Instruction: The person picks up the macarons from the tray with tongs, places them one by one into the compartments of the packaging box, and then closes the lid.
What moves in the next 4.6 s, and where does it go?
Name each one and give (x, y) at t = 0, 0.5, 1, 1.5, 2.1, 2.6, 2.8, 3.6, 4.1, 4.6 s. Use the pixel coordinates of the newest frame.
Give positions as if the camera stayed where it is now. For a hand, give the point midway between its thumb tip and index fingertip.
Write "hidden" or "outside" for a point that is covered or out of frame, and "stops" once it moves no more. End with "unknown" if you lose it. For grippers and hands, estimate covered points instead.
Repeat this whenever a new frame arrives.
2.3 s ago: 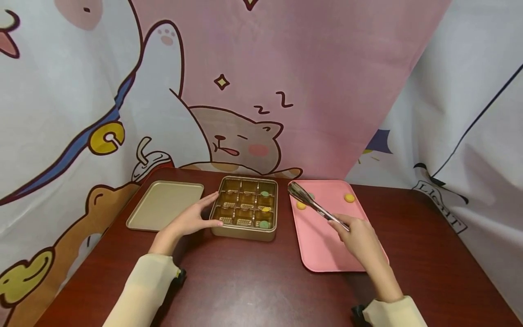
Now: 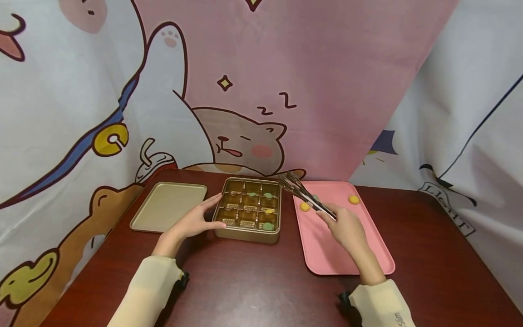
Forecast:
metal tongs: (311, 200) (331, 211) (332, 218) (332, 223) (334, 222) (335, 220) (333, 219) (315, 214) (296, 210) (277, 211)
yellow macaron: (305, 206) (305, 206) (305, 206) (307, 206) (310, 206) (311, 201) (309, 200) (291, 196) (272, 192) (252, 195)
right hand: (325, 208) (346, 221) (349, 231) (348, 235) (352, 235) (352, 232) (350, 230) (331, 224) (312, 220) (292, 221)

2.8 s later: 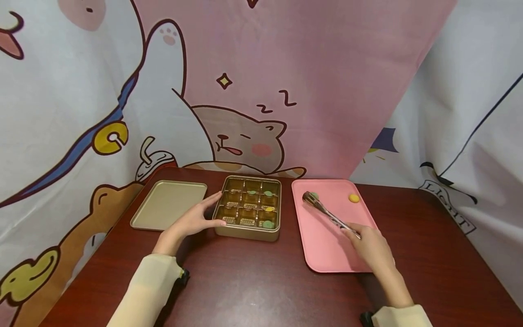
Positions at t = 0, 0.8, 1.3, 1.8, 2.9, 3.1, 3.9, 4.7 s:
metal tongs: (333, 217) (315, 212) (296, 209) (277, 210) (333, 205) (334, 212) (335, 215) (297, 223)
yellow macaron: (309, 198) (291, 194) (272, 190) (252, 194) (249, 207) stops
green macaron: (314, 195) (314, 195) (314, 195) (314, 195) (314, 195) (314, 195) (314, 196) (270, 205)
right hand: (350, 229) (331, 222) (312, 219) (292, 219) (346, 218) (349, 223) (350, 226) (314, 236)

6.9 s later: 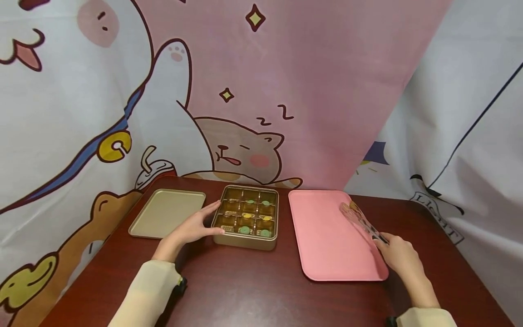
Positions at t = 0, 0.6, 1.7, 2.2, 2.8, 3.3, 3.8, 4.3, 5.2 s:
metal tongs: (367, 227) (368, 229) (311, 230) (261, 230) (278, 226) (362, 225) (379, 240) (378, 241) (384, 245)
yellow macaron: (351, 207) (349, 210) (286, 212) (233, 215) (227, 227) stops
right hand: (385, 237) (385, 237) (326, 244) (276, 242) (293, 240) (378, 241) (398, 255) (399, 252) (219, 234)

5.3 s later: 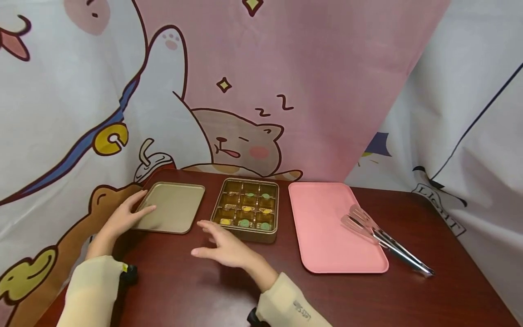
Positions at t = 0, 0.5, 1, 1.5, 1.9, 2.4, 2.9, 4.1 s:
gold square box lid: (169, 207) (168, 208) (169, 191) (214, 176) (235, 171) (244, 186) (246, 200) (246, 202)
left hand: (155, 199) (138, 210) (139, 190) (181, 174) (206, 168) (212, 181) (222, 198) (226, 185)
right hand: (202, 235) (192, 229) (208, 205) (251, 190) (279, 174) (287, 187) (282, 202) (280, 185)

